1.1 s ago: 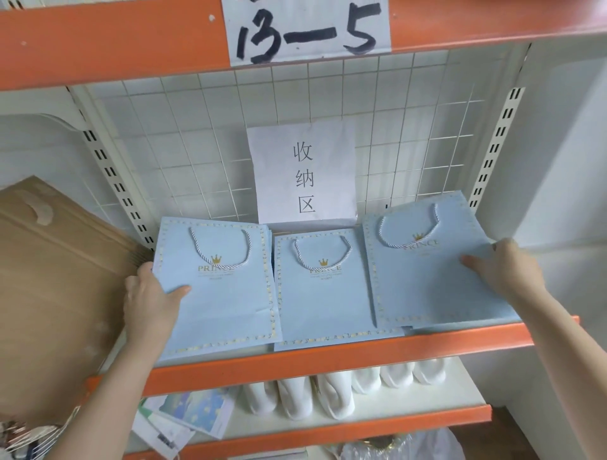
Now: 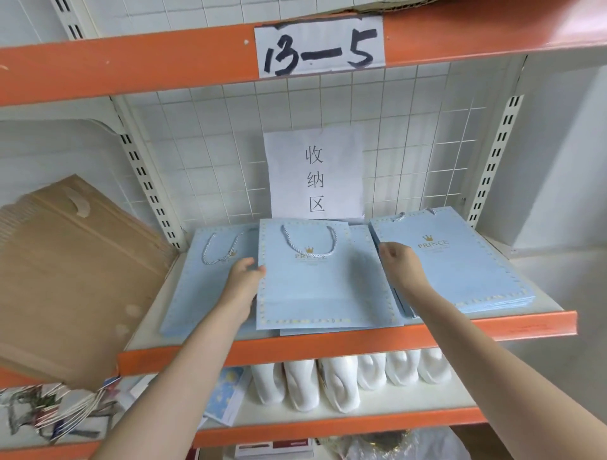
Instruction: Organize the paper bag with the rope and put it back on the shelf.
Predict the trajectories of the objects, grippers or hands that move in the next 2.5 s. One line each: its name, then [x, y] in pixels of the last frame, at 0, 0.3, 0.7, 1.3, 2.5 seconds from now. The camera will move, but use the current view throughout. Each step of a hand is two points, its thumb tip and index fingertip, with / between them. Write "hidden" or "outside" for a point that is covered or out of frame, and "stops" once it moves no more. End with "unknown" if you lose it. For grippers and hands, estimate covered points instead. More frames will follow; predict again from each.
light blue paper bag with rope handle: [320, 274] [327, 276] [338, 276] [337, 271] [332, 271]
left hand: [265, 268]/[268, 262] [296, 284]/[284, 260] [305, 285]/[304, 264] [343, 321]/[338, 289] [320, 342]/[317, 318]
right hand: [387, 251]/[391, 260] [347, 304]/[347, 280] [349, 320]/[357, 307] [355, 314]/[355, 294] [364, 317]/[365, 290]

